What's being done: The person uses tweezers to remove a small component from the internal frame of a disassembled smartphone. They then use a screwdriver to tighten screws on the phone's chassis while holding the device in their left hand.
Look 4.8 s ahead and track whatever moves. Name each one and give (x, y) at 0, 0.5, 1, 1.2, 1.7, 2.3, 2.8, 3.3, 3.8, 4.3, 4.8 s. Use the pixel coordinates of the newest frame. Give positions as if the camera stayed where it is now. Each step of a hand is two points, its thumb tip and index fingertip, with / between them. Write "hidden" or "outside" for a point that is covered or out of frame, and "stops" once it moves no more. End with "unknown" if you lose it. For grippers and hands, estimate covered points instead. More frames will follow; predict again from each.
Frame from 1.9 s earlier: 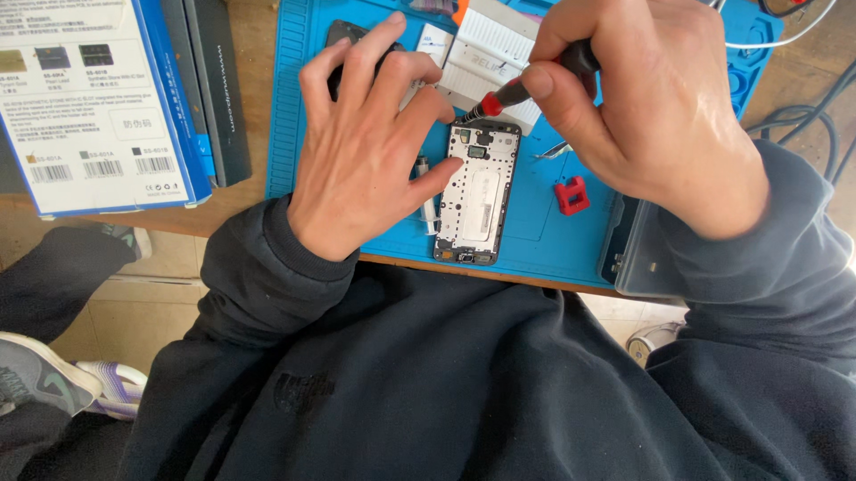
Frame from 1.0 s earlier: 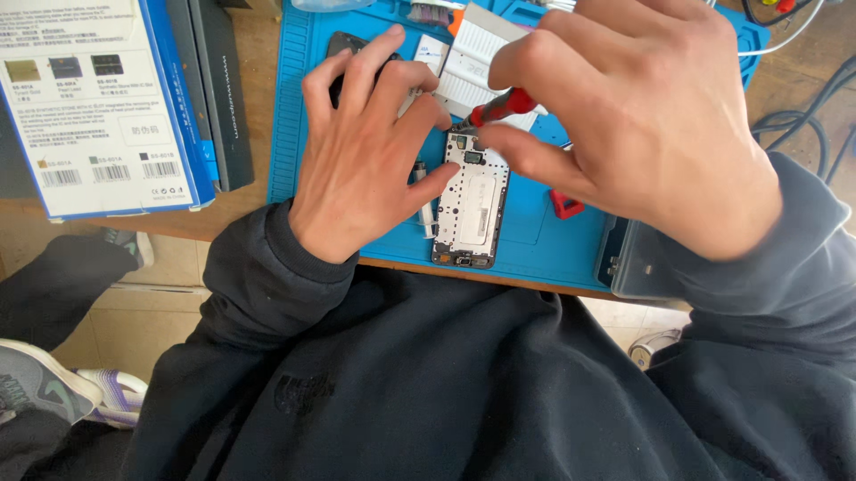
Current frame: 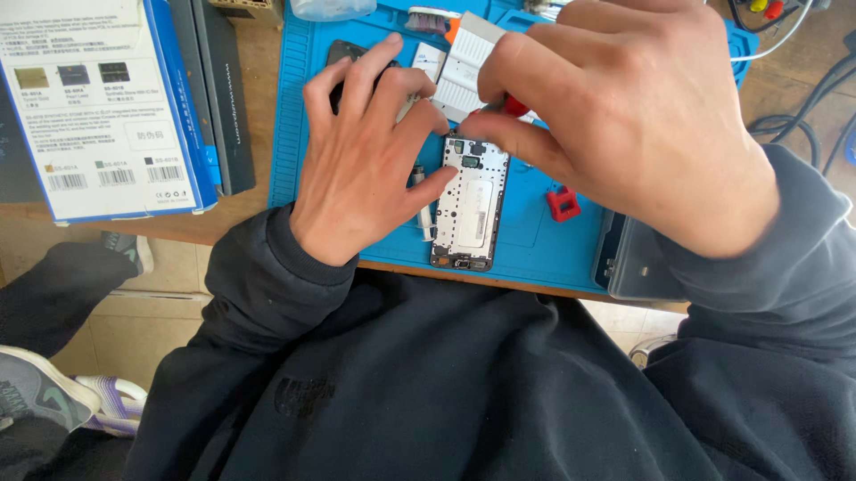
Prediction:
red and black screwdriver: (514, 107) (499, 111) (429, 109) (422, 102) (430, 150) (436, 140) (448, 131) (452, 128) (446, 134) (458, 134) (460, 133)
curved metal tweezers: hidden hidden (567, 148) (568, 148) (555, 114) (529, 191) stops
left hand: (462, 157)/(442, 119) (488, 117)/(490, 95) (475, 130)/(422, 92) (461, 114)/(404, 78) (437, 127)/(434, 136) (438, 138)/(430, 125) (434, 121)/(424, 129) (440, 134)/(445, 107) (446, 121)/(438, 118) (446, 110)/(424, 138) (435, 121)/(428, 128)
right hand: (450, 122)/(517, 94) (471, 220)/(438, 38) (589, 158)/(593, 138) (578, 140)/(588, 133) (554, 118)/(567, 99) (531, 209)/(497, 174) stops

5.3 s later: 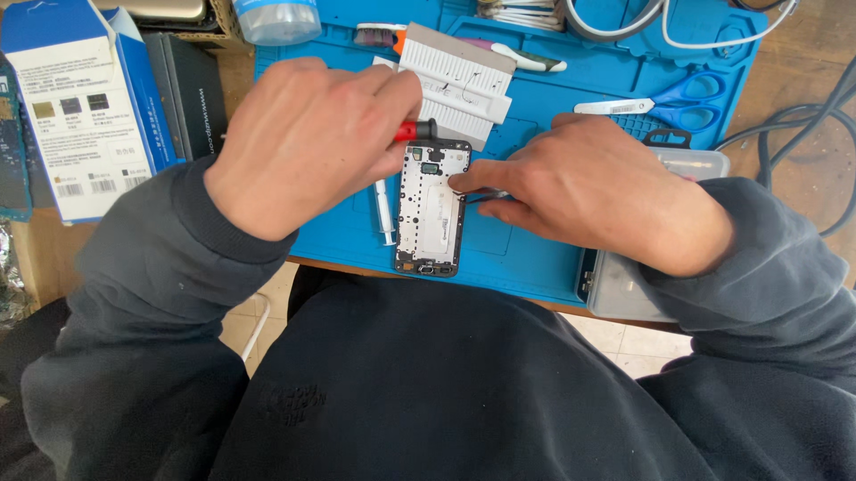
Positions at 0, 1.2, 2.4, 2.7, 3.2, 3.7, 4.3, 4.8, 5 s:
red and black screwdriver: (405, 131) (427, 146) (365, 171) (391, 171) (394, 171) (395, 172) (406, 170) stops
smartphone chassis with silver inner plate: (433, 207) (441, 214) (458, 172) (466, 177) (455, 170) (460, 163) (471, 164) stops
curved metal tweezers: (492, 195) (514, 159) (548, 117) (560, 119) (546, 159) (546, 226) (544, 229) (542, 225) (545, 220)
left hand: (403, 151)/(391, 112) (452, 201)/(414, 137) (430, 194)/(433, 152) (442, 223)/(458, 153) (449, 212)/(463, 110) (460, 225)/(462, 116) (469, 226)/(471, 116) (468, 223)/(472, 116) (470, 219)/(472, 113)
right hand: (490, 213)/(455, 175) (496, 192)/(509, 138) (507, 142)/(505, 120) (516, 139)/(496, 120) (501, 169)/(524, 145) (475, 199)/(536, 216) (478, 179)/(524, 211) (482, 181)/(514, 213) (479, 192)/(515, 210)

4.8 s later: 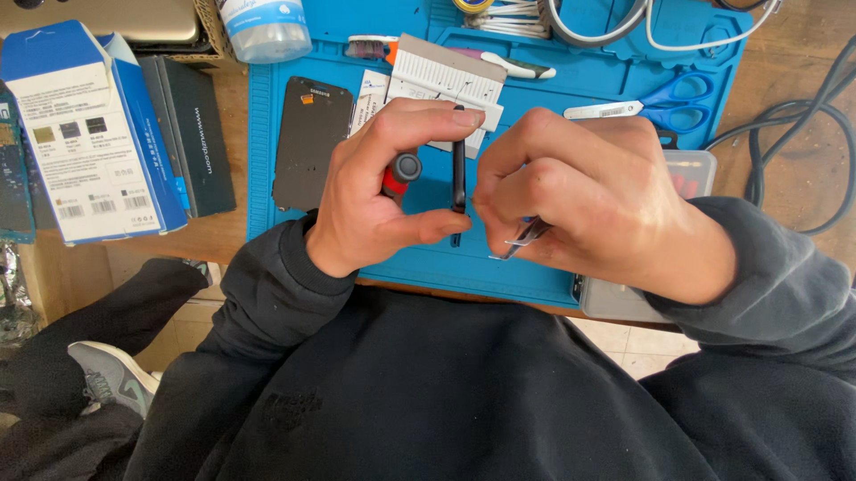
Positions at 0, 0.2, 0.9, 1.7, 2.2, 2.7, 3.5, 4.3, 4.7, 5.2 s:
red and black screwdriver: (396, 180) (395, 180) (379, 175) (378, 178) (380, 179) (374, 176) hidden hidden hidden hidden
smartphone chassis with silver inner plate: (459, 174) (458, 172) (440, 172) (437, 174) (439, 176) (426, 174) (375, 176) (383, 178) (389, 190) (396, 201)
curved metal tweezers: (531, 232) (533, 228) (564, 231) (550, 227) (553, 230) (566, 211) (523, 170) (488, 225) (507, 177) (506, 174)
left hand: (459, 232)/(460, 127) (462, 228)/(460, 124) (437, 222)/(429, 113) (440, 228)/(433, 118) (441, 227)/(441, 118) (409, 214)/(419, 109) (300, 137)/(383, 72) (304, 123)/(398, 74) (316, 163)/(405, 91) (328, 179)/(415, 104)
right hand: (471, 191)/(504, 222) (469, 202)/(504, 218) (564, 230)/(553, 216) (563, 222)/(547, 214) (562, 234)/(547, 218) (552, 220)/(540, 202) (507, 154)/(492, 169) (457, 219)/(434, 196) (475, 168)/(461, 114) (471, 178)/(473, 134)

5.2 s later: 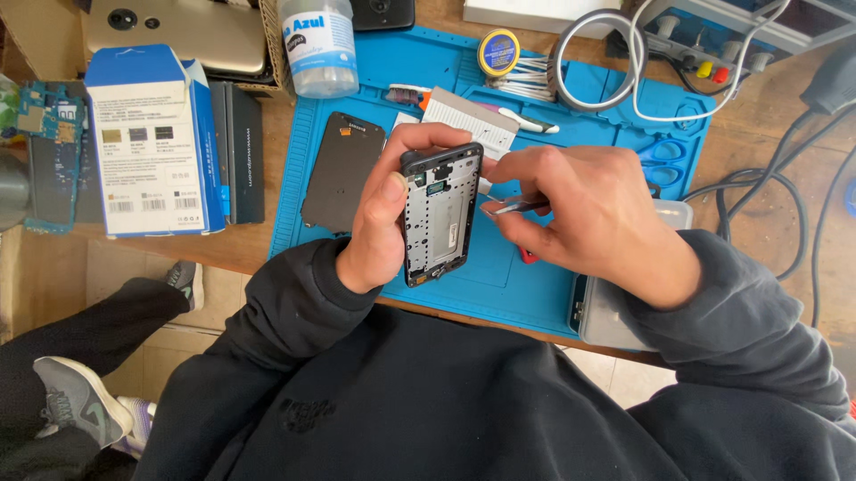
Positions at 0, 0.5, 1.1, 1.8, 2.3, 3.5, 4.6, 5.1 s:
red and black screwdriver: hidden hidden hidden (497, 191) (633, 163) (575, 182) (578, 187) (580, 189)
smartphone chassis with silver inner plate: (440, 214) (417, 207) (479, 230) (372, 189) (411, 216) (425, 232) stops
curved metal tweezers: (526, 203) (497, 231) stops
left hand: (395, 187)/(459, 140) (346, 164)/(422, 122) (398, 180)/(489, 127) (294, 140)/(361, 97) (352, 164)/(415, 135) (375, 186)/(444, 157) (379, 192)/(447, 158) (381, 193)/(447, 157)
right hand: (491, 208)/(497, 170) (479, 248)/(484, 215) (482, 244)/(500, 239) (524, 225)/(544, 206) (612, 166)/(594, 141) (572, 198)/(619, 163) (573, 204)/(618, 172) (572, 206)/(619, 172)

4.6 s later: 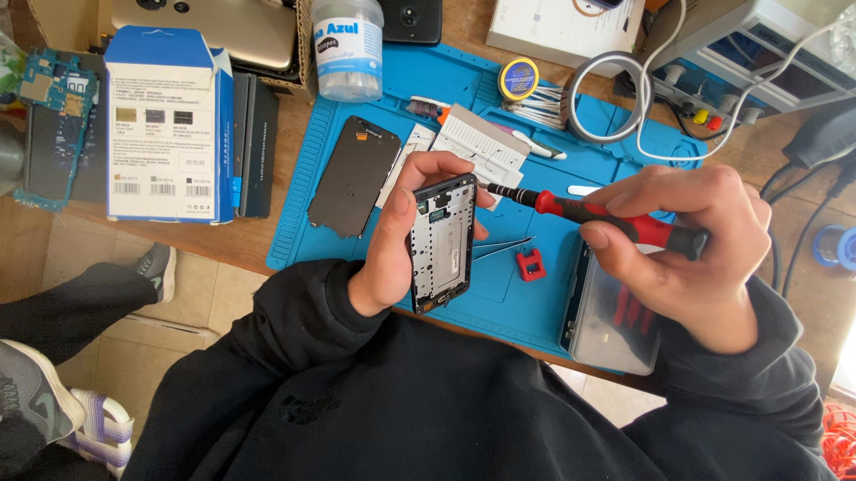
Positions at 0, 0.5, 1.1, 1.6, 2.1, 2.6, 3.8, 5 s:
red and black screwdriver: (591, 214) (593, 216) (572, 211) (568, 210) (570, 208) (572, 187) (570, 199) (582, 205)
left hand: (404, 199)/(467, 173) (407, 201)/(466, 173) (407, 193)/(457, 171) (412, 197)/(455, 169) (411, 199)/(455, 169) (405, 198)/(450, 168) (401, 195)/(451, 170) (407, 202)/(457, 174)
right hand: (585, 229)/(630, 204) (584, 231)/(631, 204) (565, 229)/(581, 233) (550, 263)/(589, 201) (584, 225)/(599, 220) (565, 259)/(628, 171) (570, 228)/(597, 216) (604, 221)/(617, 214)

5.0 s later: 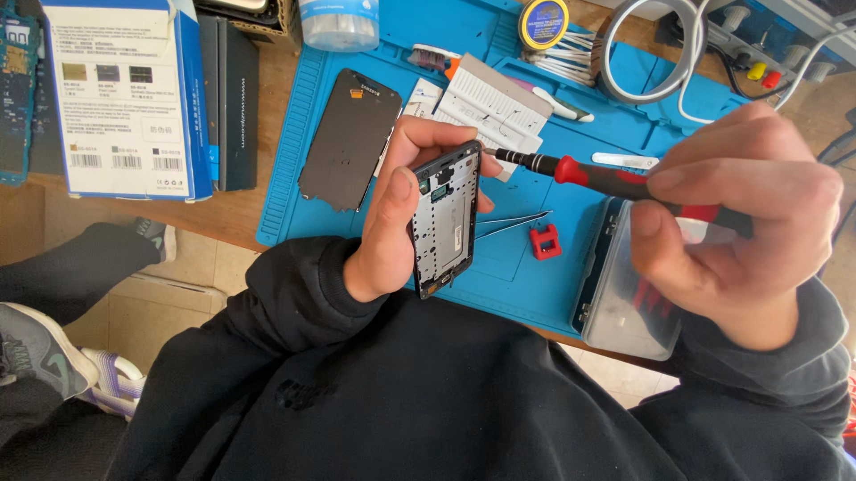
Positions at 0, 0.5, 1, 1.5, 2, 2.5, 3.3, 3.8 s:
red and black screwdriver: (613, 182) (612, 174) (617, 177) (618, 178) (619, 179) (625, 180) (596, 165) (559, 165)
left hand: (405, 183)/(466, 143) (400, 174)/(461, 138) (401, 178)/(467, 142) (402, 181)/(466, 141) (403, 182)/(467, 141) (403, 184)/(467, 142) (393, 203)/(453, 141) (435, 243)/(478, 168)
right hand: (638, 203)/(653, 193) (613, 217)/(684, 158) (635, 191)/(656, 193) (638, 197)/(661, 183) (639, 193)/(660, 184) (648, 198)/(668, 194) (608, 176)/(628, 166) (590, 149)/(603, 139)

